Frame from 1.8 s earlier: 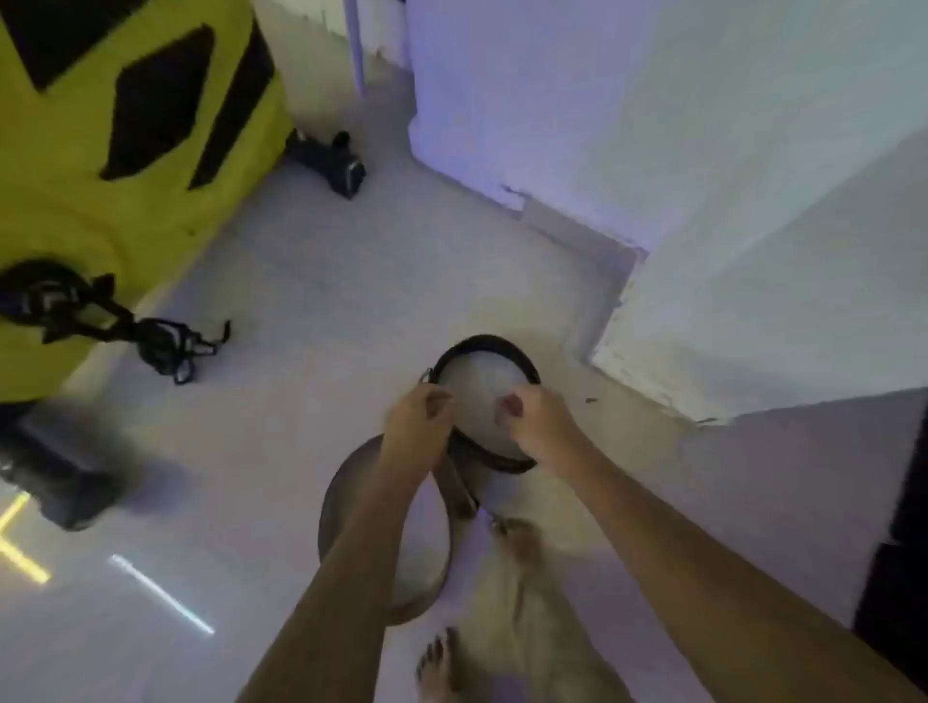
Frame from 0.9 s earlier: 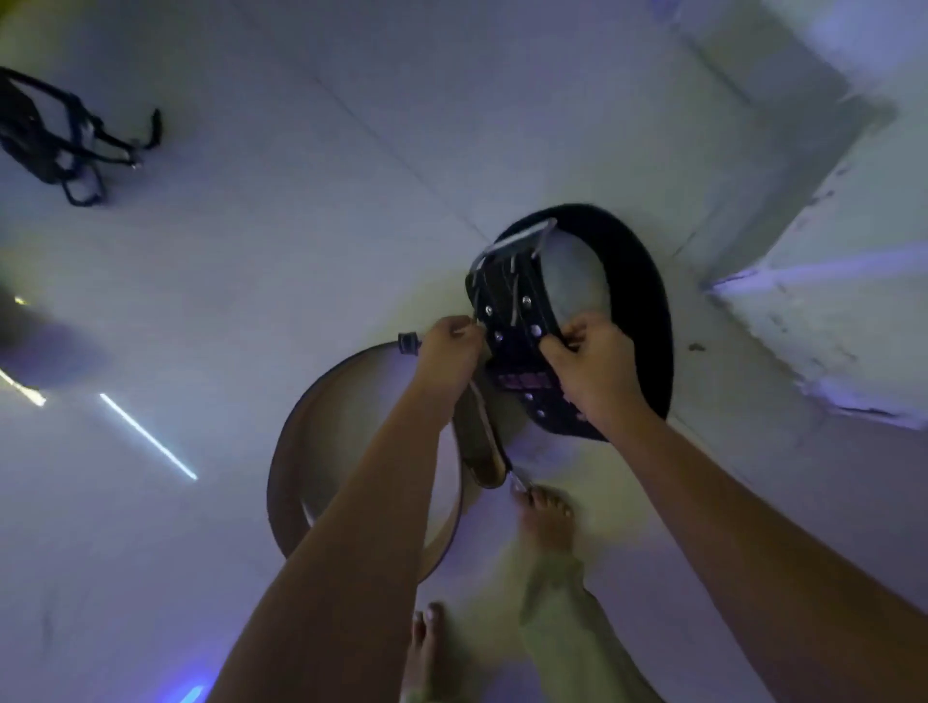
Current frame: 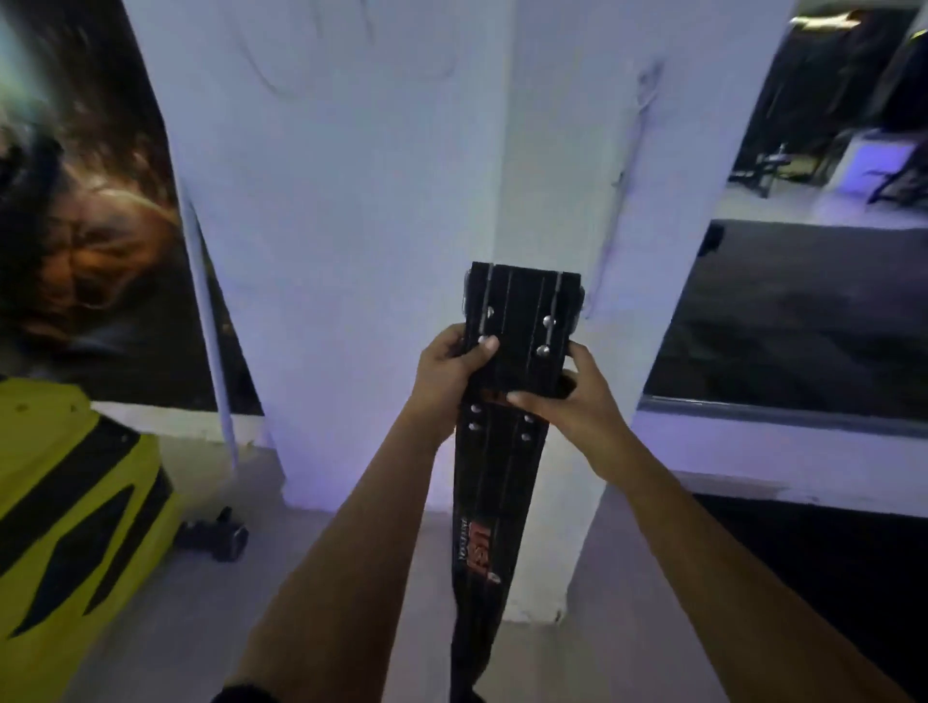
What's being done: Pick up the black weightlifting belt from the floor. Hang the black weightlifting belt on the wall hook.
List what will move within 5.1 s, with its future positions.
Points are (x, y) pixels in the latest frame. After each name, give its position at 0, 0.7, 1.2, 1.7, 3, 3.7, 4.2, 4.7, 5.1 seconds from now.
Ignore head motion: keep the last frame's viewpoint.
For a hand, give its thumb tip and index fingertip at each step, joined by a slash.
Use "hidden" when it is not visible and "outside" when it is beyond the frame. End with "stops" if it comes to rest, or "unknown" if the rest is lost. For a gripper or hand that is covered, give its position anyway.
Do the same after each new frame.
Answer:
black USI weightlifting belt: (496, 493) (690, 269) (747, 218) (779, 186) (815, 228) (794, 279) (797, 295) (833, 245) (848, 278)
left hand: (498, 347)/(498, 341) outside outside outside (794, 301)/(818, 265) (831, 261)/(851, 241) (854, 194)/(831, 227) outside outside
right hand: (507, 393)/(536, 346) outside outside outside outside outside outside outside outside

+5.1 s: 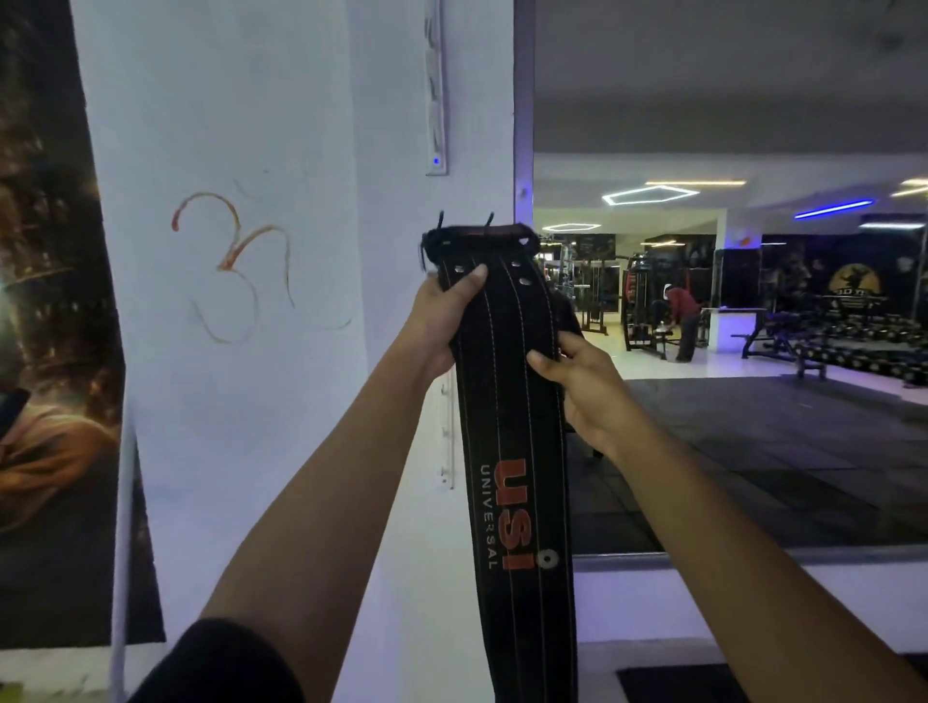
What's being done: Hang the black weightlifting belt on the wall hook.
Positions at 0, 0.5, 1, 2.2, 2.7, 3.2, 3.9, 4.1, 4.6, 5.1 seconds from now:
black USI weightlifting belt: (515, 457) (500, 451) (484, 440) (475, 471) (446, 477) (420, 418) (453, 315) (448, 321) (421, 362) (413, 394)
left hand: (487, 272)/(493, 273) (471, 257)/(472, 246) (478, 268)/(474, 236) (443, 221)/(472, 237) (401, 267)/(409, 256) (397, 202)/(414, 210) (407, 144)/(417, 152) (410, 156)/(415, 161) (403, 236)/(403, 233) (399, 434)/(403, 440)
right hand: (528, 358)/(520, 337) (518, 406)/(508, 375) (509, 360)/(503, 332) (495, 251)/(502, 265) (483, 209)/(476, 243) (471, 219)/(459, 225) (463, 149)/(470, 167) (464, 163)/(473, 181) (459, 245)/(458, 248) (447, 439)/(445, 438)

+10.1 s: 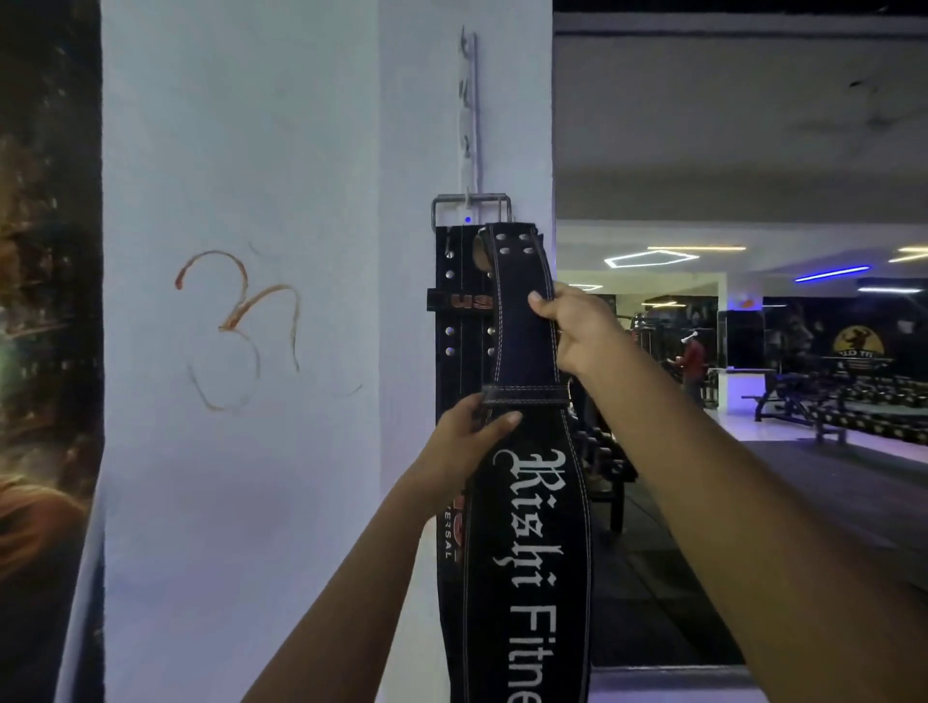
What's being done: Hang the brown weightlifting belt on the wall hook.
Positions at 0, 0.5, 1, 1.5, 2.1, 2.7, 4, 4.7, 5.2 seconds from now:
brown Rishi Fitness weightlifting belt: (528, 507) (537, 513) (540, 522) (549, 537) (559, 543) (530, 526) (483, 557) (475, 505) (459, 421)
left hand: (516, 412)/(517, 400) (533, 457)/(538, 444) (527, 507)/(530, 486) (523, 295)/(550, 309) (530, 287)/(535, 285) (503, 279)/(508, 267) (480, 285)/(492, 278) (450, 242)/(461, 248) (440, 174)/(441, 189)
right hand: (522, 302)/(516, 289) (545, 283)/(540, 266) (550, 285)/(548, 264) (554, 310)/(544, 289) (561, 438)/(551, 406) (559, 532)/(547, 500) (500, 260)/(494, 265) (491, 231)/(480, 240) (484, 174)/(480, 197)

